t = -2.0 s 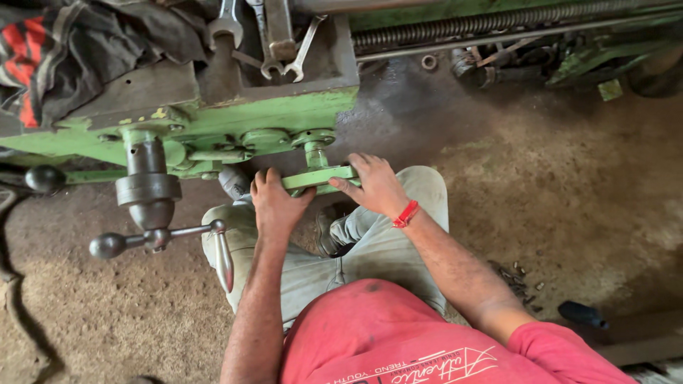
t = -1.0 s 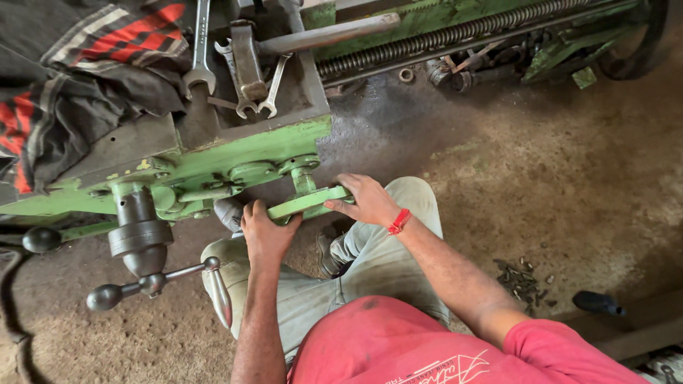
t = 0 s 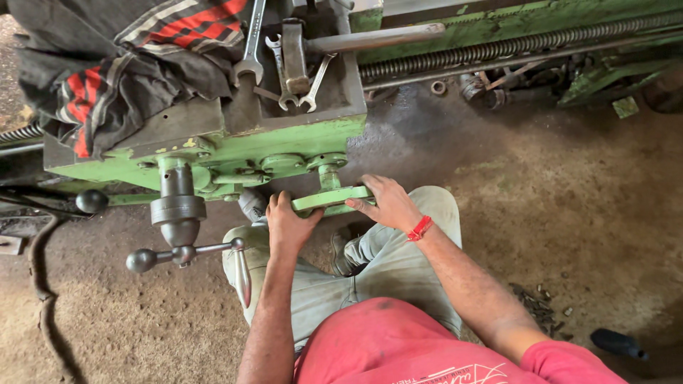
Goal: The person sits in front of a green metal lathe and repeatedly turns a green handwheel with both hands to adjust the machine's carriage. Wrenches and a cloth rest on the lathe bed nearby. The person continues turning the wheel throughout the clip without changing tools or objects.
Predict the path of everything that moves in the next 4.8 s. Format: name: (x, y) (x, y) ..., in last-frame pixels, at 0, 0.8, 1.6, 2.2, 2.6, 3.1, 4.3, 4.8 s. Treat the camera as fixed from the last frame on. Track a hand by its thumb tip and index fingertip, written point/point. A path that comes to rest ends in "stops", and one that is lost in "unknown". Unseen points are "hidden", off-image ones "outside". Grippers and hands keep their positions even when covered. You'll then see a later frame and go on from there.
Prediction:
right hand: (350, 205)/(365, 178) (358, 195)/(370, 169) (357, 194)/(370, 168) (351, 199)/(367, 170) (347, 200)/(364, 176) (346, 201)/(362, 178) (356, 192)/(363, 172) (356, 199)/(367, 174)

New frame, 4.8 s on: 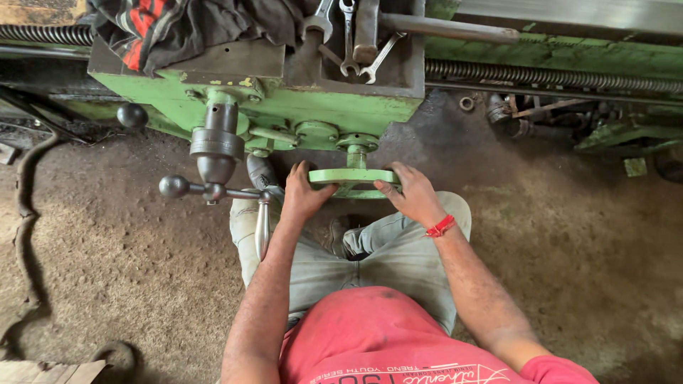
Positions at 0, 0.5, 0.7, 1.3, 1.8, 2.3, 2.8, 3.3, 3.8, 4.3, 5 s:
left hand: (335, 185)/(313, 167) (337, 184)/(315, 171) (336, 184)/(313, 169) (334, 184)/(312, 171) (335, 184)/(313, 168) (336, 182)/(308, 161) (330, 183)/(298, 158) (328, 183)/(300, 160) (327, 184)/(306, 168) (327, 183)/(298, 162) (329, 182)/(303, 163)
right hand: (376, 185)/(391, 165) (378, 183)/(390, 169) (377, 184)/(390, 169) (374, 183)/(387, 170) (374, 183)/(389, 168) (370, 183)/(388, 168) (364, 185)/(381, 167) (360, 185)/(378, 169) stops

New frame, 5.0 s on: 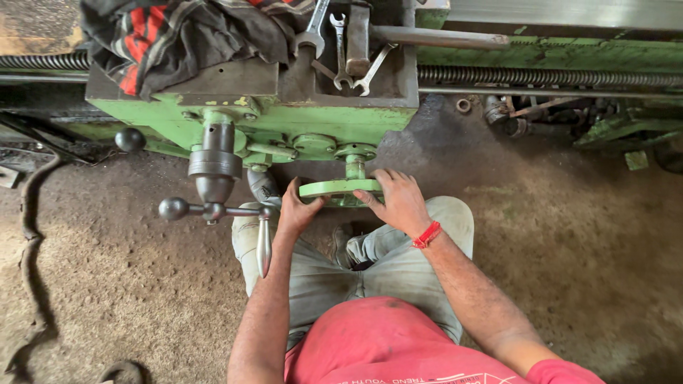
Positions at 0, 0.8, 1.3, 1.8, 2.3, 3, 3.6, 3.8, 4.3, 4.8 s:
left hand: (329, 193)/(303, 175) (332, 190)/(309, 174) (333, 191)/(317, 179) (336, 188)/(316, 177) (355, 187)/(347, 166) (344, 190)/(334, 179) (334, 185)/(321, 184) stops
right hand: (357, 194)/(375, 176) (358, 192)/(376, 173) (359, 191)/(375, 174) (360, 188)/(373, 171) (361, 184)/(375, 165) (370, 194)/(381, 174) (348, 200)/(367, 181) (346, 200)/(361, 177) (346, 200)/(364, 179) (345, 199)/(365, 182)

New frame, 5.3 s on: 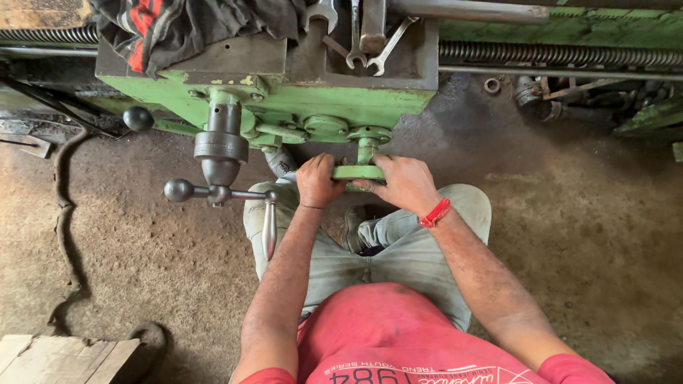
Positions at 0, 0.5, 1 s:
left hand: (345, 168)/(331, 167) (338, 167)/(323, 169) (332, 163)/(321, 167)
right hand: (355, 185)/(377, 166) (347, 186)/(366, 163) (341, 186)/(367, 171)

